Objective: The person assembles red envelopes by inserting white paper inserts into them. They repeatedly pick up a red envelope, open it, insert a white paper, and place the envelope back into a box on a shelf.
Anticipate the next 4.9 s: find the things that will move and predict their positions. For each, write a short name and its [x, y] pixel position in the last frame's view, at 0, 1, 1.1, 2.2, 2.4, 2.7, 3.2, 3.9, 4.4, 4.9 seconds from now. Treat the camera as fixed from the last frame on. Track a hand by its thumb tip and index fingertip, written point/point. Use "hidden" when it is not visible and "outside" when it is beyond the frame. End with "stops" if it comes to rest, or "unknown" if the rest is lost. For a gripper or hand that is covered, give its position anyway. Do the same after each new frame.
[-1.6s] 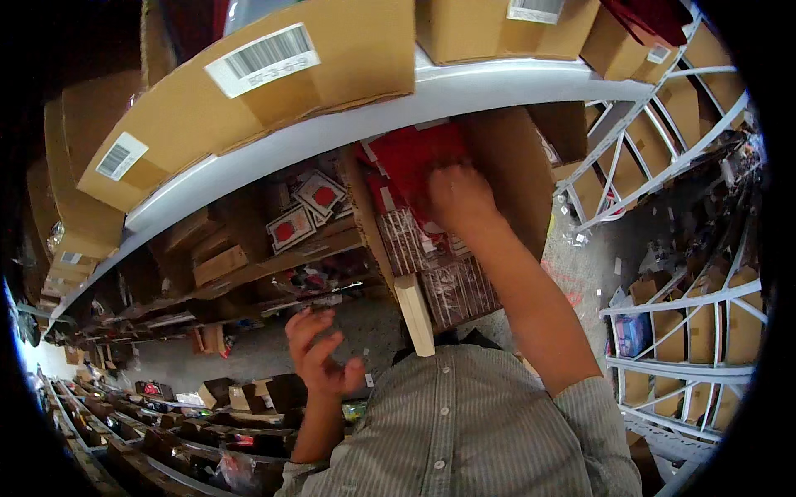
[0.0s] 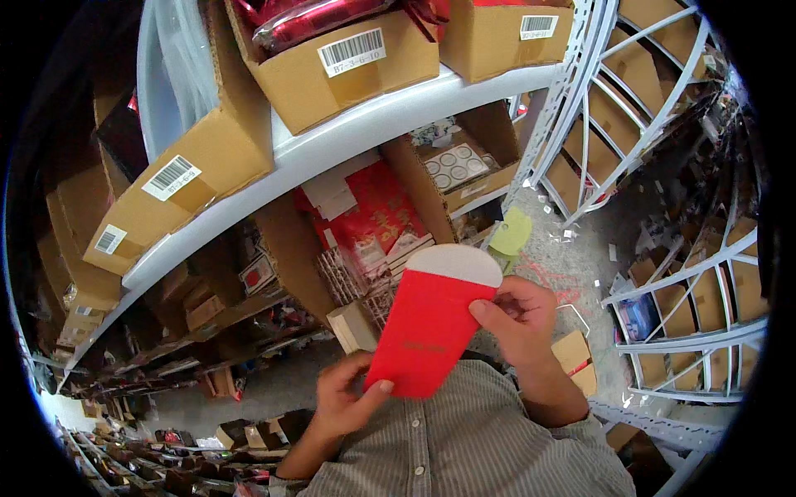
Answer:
red envelope with gold lettering: [429, 323] [382, 352] [381, 356] [377, 353] [376, 351] [377, 346] [359, 337] [370, 343] stops
left hand: [385, 378]/[380, 358] [394, 391]/[350, 324] [390, 393]/[352, 327] [384, 387]/[362, 327] [384, 384]/[366, 324] [386, 380]/[367, 318] [370, 375]/[343, 310] [393, 375]/[378, 321] [390, 370]/[382, 324] [384, 367]/[397, 338]
right hand: [472, 309]/[472, 295] [415, 347]/[416, 325] [413, 350]/[412, 323] [403, 353]/[405, 313] [404, 347]/[401, 306] [406, 343]/[400, 301] [420, 324]/[412, 297] [412, 341]/[402, 292] [412, 347]/[405, 293] [408, 343]/[410, 290]

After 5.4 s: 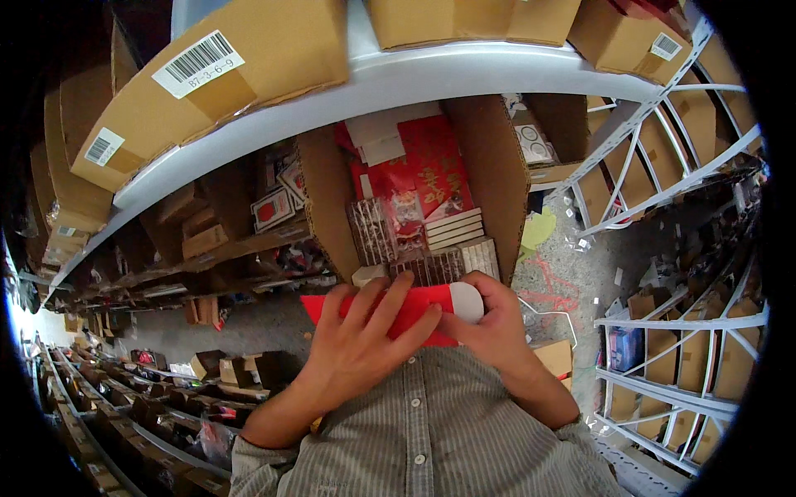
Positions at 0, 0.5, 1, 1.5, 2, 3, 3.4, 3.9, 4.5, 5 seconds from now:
red envelope with gold lettering: [400, 316] [410, 307] [422, 311] [415, 301] [421, 307] [417, 309] [415, 307] [419, 308] [426, 336] [434, 339]
left hand: [408, 346]/[432, 310] [414, 331]/[439, 306] [413, 350]/[437, 310] [416, 341]/[435, 295] [417, 349]/[435, 306] [423, 346]/[442, 303] [427, 341]/[455, 301] [436, 347]/[435, 285] [432, 342]/[430, 294] [425, 354]/[430, 324]
right hand: [438, 317]/[449, 298] [441, 316]/[454, 288] [445, 314]/[462, 276] [462, 310]/[485, 289] [496, 300]/[484, 285] [455, 315]/[475, 296] [458, 314]/[470, 297] [471, 312]/[475, 305] [464, 336]/[463, 316] [456, 349]/[457, 328]

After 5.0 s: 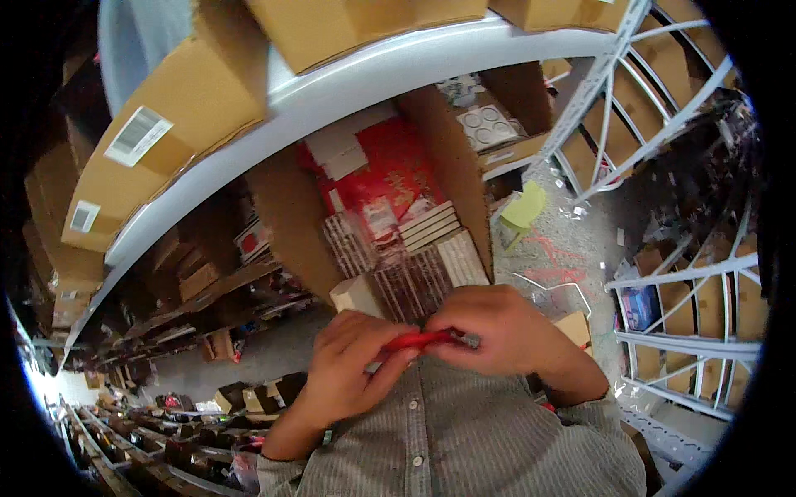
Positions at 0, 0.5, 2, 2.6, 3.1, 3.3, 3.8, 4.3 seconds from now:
red envelope with gold lettering: [414, 342] [406, 382] [399, 356] [348, 341] [349, 344] [347, 341] [322, 328] [349, 314]
red envelope with gold lettering: [396, 170] [396, 170] [396, 170] [396, 170] [393, 156] [392, 151] [389, 168] [348, 397]
left hand: [410, 357]/[406, 329] [407, 387]/[405, 373] [376, 372]/[368, 357] [331, 363]/[317, 346] [331, 366]/[318, 349] [327, 363]/[314, 347] [305, 357]/[293, 340] [337, 400]/[337, 344]
right hand: [439, 349]/[436, 328] [452, 381]/[453, 366] [427, 351]/[426, 333] [398, 237]/[394, 215] [397, 216]/[403, 200] [399, 207]/[403, 189] [438, 218]/[440, 189] [462, 362]/[458, 361]

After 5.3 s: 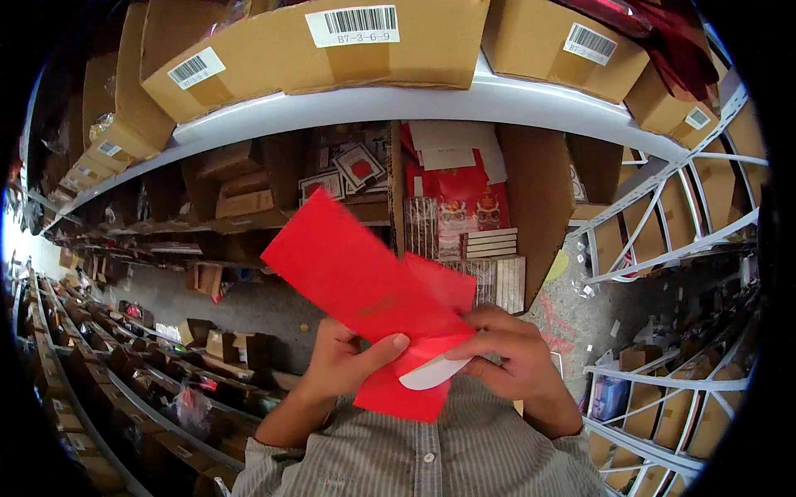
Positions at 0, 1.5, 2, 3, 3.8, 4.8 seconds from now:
red envelope with gold lettering: [420, 354] [425, 365] [427, 374] [510, 330] [442, 332] [342, 320]
red envelope with gold lettering: [363, 292] [380, 268] [411, 263] [445, 291] [448, 318] hidden
left hand: [403, 339]/[406, 321] [414, 330]/[418, 311] [427, 343]/[428, 317] [414, 320]/[404, 290] [415, 329]/[421, 308] [311, 310]/[314, 305]
right hand: [459, 368]/[453, 350] [446, 338]/[477, 296] [453, 345]/[482, 279] [562, 313]/[567, 287] [469, 324]/[478, 296] [449, 174]/[455, 126]

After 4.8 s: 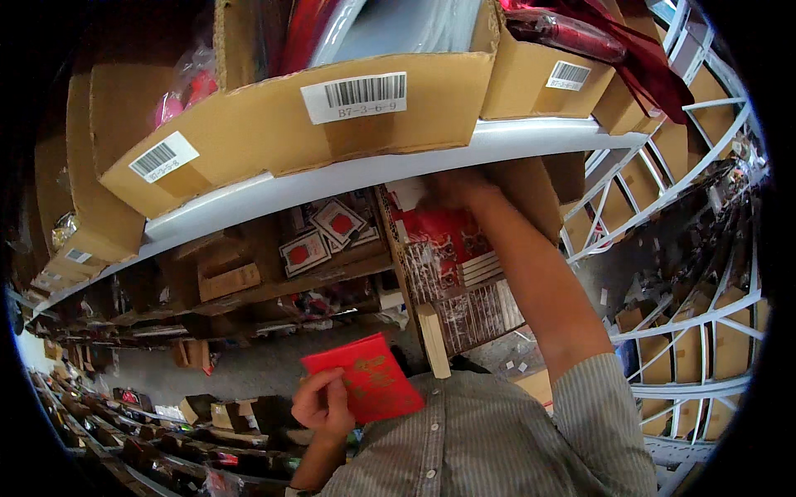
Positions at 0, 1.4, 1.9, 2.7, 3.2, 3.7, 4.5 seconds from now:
red envelope with gold lettering: [367, 379] [382, 357] [401, 411] [404, 402] [421, 413] [428, 420] [385, 418]
stack of white paper inserts: [410, 191] [498, 314] [401, 315] [380, 313] [414, 318] [423, 333] [459, 309]
left hand: [333, 378]/[335, 373] [382, 390]/[363, 344] [376, 373]/[369, 367] [362, 367]/[356, 367] [395, 375]/[387, 375] [407, 380]/[399, 374] [360, 385]/[357, 382]
right hand: [425, 208]/[420, 159] [533, 320]/[537, 273] [549, 272]/[545, 238] [521, 303]/[522, 265] [474, 361]/[462, 358] [490, 360]/[478, 346] [544, 273]/[540, 254]

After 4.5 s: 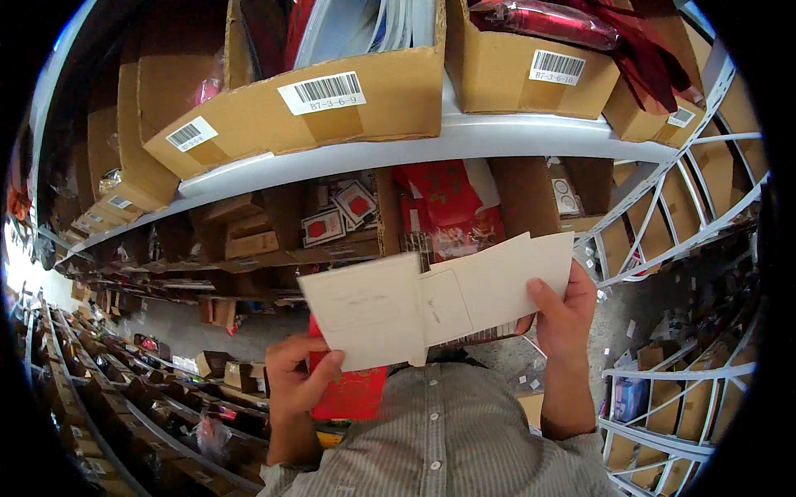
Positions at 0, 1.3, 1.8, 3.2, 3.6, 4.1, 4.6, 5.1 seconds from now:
red envelope with gold lettering: [348, 388] [341, 371] [363, 381] [294, 370] [338, 370] [328, 364] [325, 358] [321, 358]
stack of white paper inserts: [435, 298] [480, 310] [402, 329] [525, 369] [532, 356] [509, 360] [502, 367] [508, 360]
left hand: [334, 351]/[332, 347] [290, 341]/[288, 343] [398, 378]/[390, 368] [246, 369]/[244, 352] [308, 378]/[301, 356] [293, 371]/[289, 352] [294, 364]/[293, 345] [292, 362]/[291, 347]
right hand: [535, 281]/[536, 261] [520, 326]/[532, 322] [402, 405]/[413, 350] [533, 415]/[530, 302] [558, 410]/[518, 285] [548, 391]/[515, 288] [561, 390]/[503, 308] [542, 388]/[526, 305]

